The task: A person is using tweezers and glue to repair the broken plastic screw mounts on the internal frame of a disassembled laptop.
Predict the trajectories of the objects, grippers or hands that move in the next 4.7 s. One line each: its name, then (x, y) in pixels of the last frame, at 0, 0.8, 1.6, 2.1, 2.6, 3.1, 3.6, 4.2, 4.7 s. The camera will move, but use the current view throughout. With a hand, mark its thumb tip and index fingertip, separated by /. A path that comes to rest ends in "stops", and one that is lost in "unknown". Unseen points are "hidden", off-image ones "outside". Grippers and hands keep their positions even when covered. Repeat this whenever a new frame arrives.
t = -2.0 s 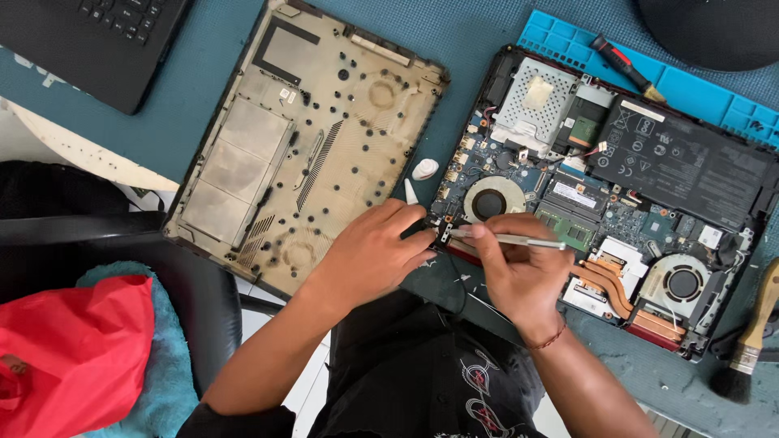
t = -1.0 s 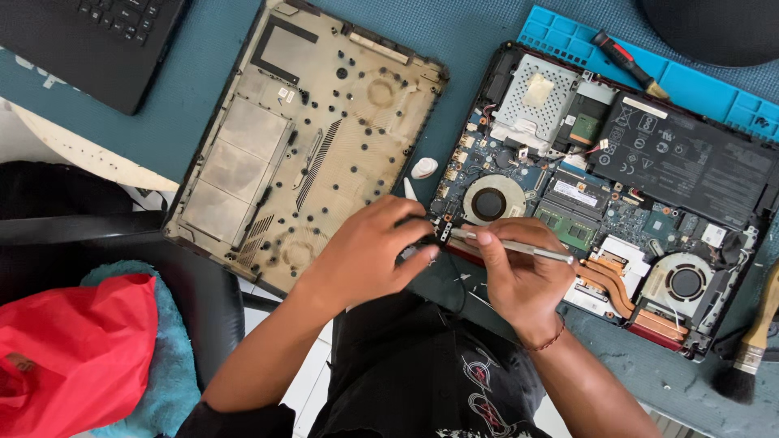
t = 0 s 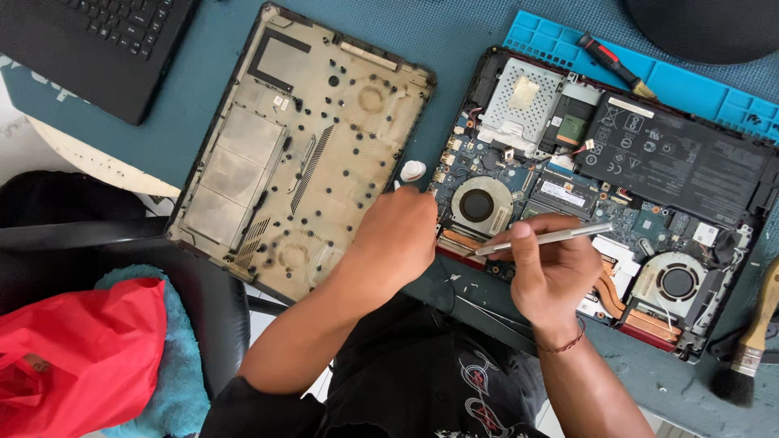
silver craft knife: (544, 238) (527, 240) (513, 236) (493, 210) (481, 206) (475, 197) (478, 197) (489, 213) (486, 218)
left hand: (426, 220)/(414, 227) (392, 225)/(386, 236) (418, 267)/(420, 230) (420, 250)/(420, 233) stops
right hand: (514, 222)/(516, 230) (502, 232)/(504, 234) (472, 249)/(482, 232) (460, 215)/(467, 211) (451, 213)/(456, 210) (448, 209)/(449, 211) (450, 205)/(451, 208) (459, 219)/(460, 207) (453, 224)/(453, 216)

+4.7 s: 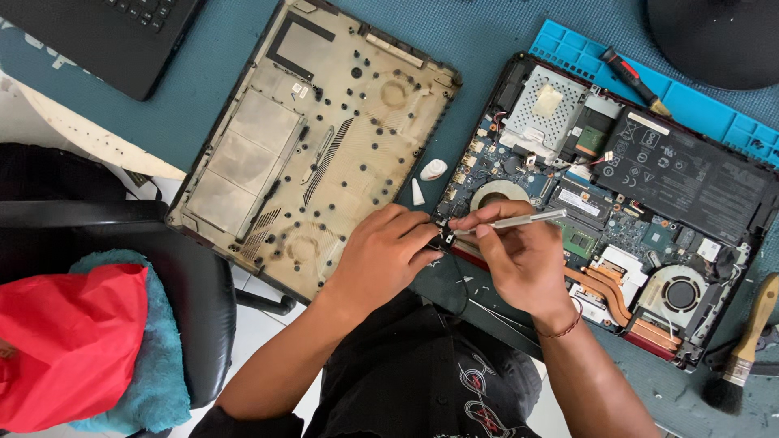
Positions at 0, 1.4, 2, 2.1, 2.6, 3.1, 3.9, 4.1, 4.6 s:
silver craft knife: (511, 221) (517, 213) (568, 209) (567, 208) (566, 209) (555, 216) (516, 300) (506, 298) (500, 291)
small white plastic strip: (423, 260) (423, 260) (423, 260) (423, 260) (423, 260) (423, 260) (423, 260) (425, 264) (458, 290)
left hand: (436, 253)/(437, 230) (449, 266)/(436, 240) (445, 221)/(432, 232) (452, 222)/(429, 234) (447, 226)/(438, 238) (445, 264)/(450, 275) (422, 262)/(417, 251) (418, 262)/(415, 263) (449, 290)/(451, 287)
right hand: (478, 225)/(478, 217) (490, 217)/(489, 209) (550, 205)/(546, 192) (547, 206)/(543, 193) (543, 207)/(538, 193) (523, 225)/(514, 210) (523, 318)/(529, 306) (518, 312)/(524, 306) (495, 312)/(505, 286)

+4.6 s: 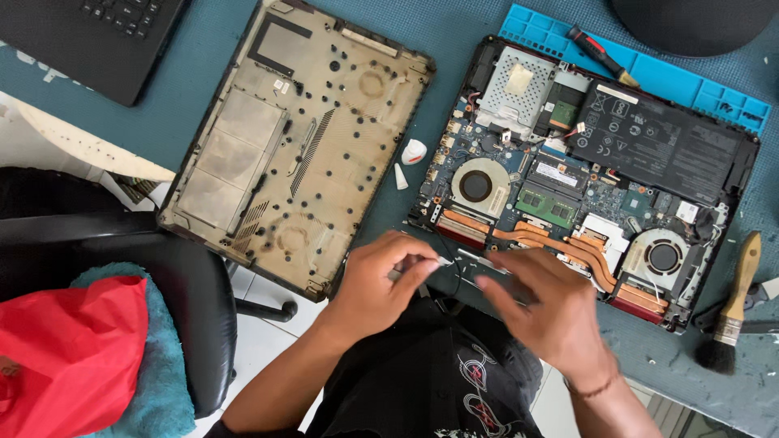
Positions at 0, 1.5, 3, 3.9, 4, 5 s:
left hand: (434, 262)/(436, 260) (442, 261)/(443, 241) (432, 260)/(436, 260) (431, 265)/(433, 256) (431, 264)/(432, 257) (422, 248)/(429, 247)
right hand: (481, 282)/(490, 257) (446, 269)/(445, 256) (452, 265)/(447, 243) (444, 270)/(441, 262) (443, 270)/(440, 263) (500, 303)/(500, 292)

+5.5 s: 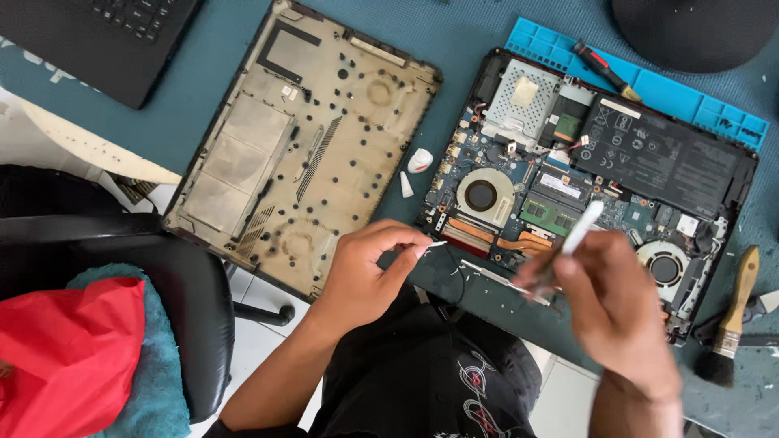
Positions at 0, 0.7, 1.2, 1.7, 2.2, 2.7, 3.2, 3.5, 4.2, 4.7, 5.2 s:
metal tweezers: (565, 252) (495, 228) (494, 221) (487, 225) (486, 226) (492, 227) (489, 232) stops
small white plastic strip: (436, 245) (425, 216) (428, 218) (425, 223) hidden hidden hidden hidden hidden hidden hidden
left hand: (419, 247)/(429, 243) (414, 212)/(425, 209) (416, 217)/(428, 214) (408, 221)/(429, 221) (408, 222)/(427, 225) (410, 225)/(424, 227) stops
right hand: (567, 263)/(561, 259) (451, 232)/(465, 218) (457, 215)/(462, 209) (449, 222)/(457, 220) (452, 220)/(456, 218) (457, 221)/(462, 222) (453, 226)/(458, 222) stops

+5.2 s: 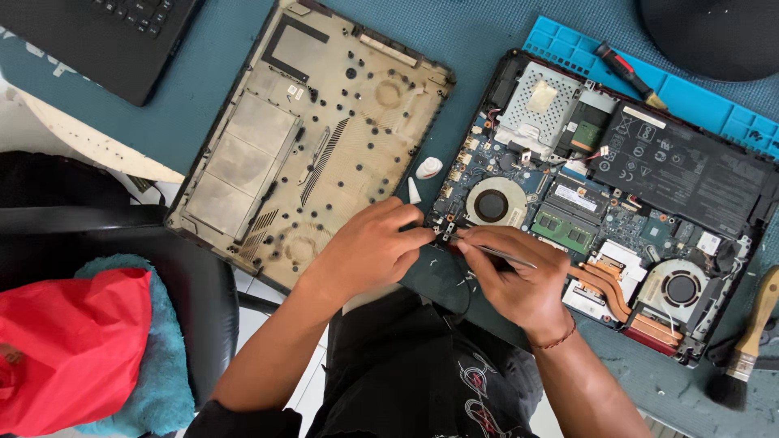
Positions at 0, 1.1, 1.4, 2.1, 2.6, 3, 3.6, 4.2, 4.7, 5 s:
left hand: (417, 238)/(428, 240) (415, 238)/(428, 238) (417, 237)/(429, 240) (417, 236)/(430, 235) (416, 237)/(429, 235) (413, 238)/(431, 236) (411, 235)/(427, 236) (413, 237)/(432, 235) (412, 239)/(428, 235) (411, 185)/(413, 159)

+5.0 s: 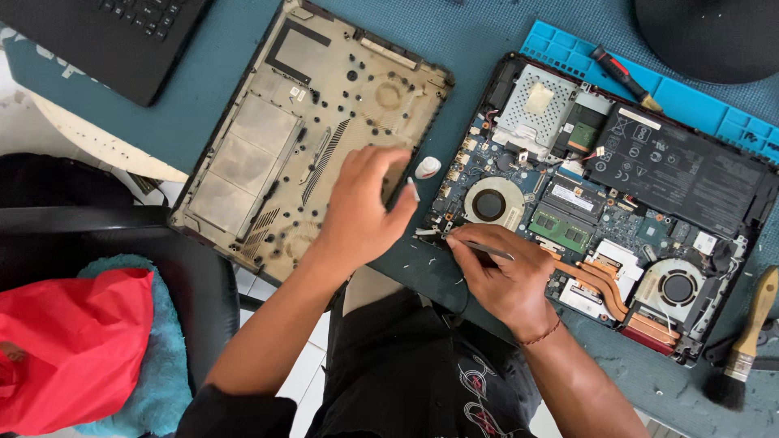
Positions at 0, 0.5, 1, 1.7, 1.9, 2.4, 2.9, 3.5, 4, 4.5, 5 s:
metal tweezers: (482, 247) (483, 247) (484, 247) (484, 248) (483, 248) (483, 248) (485, 248) (490, 240) (494, 231) (497, 224) (495, 205)
small white glue bottle: (427, 168) (423, 175) (404, 225) (408, 230) (409, 231) (390, 195) (435, 156) (433, 163) stops
left hand: (410, 183)/(411, 158) (425, 188)/(428, 172) (381, 230)/(401, 215) (381, 232)/(398, 231) (380, 235)/(395, 234) (395, 203)/(391, 186) (439, 167)/(434, 141) (405, 230)/(423, 232) (410, 233)/(423, 235) stops
right hand: (449, 236)/(451, 234) (448, 236)/(452, 235) (452, 235)/(453, 233) (451, 236)/(454, 235) (451, 236)/(454, 232) (452, 237)/(455, 231) (449, 239)/(453, 236) (455, 228)/(458, 225) (462, 224)/(466, 219) (468, 222)/(474, 216) (463, 214)/(467, 203)

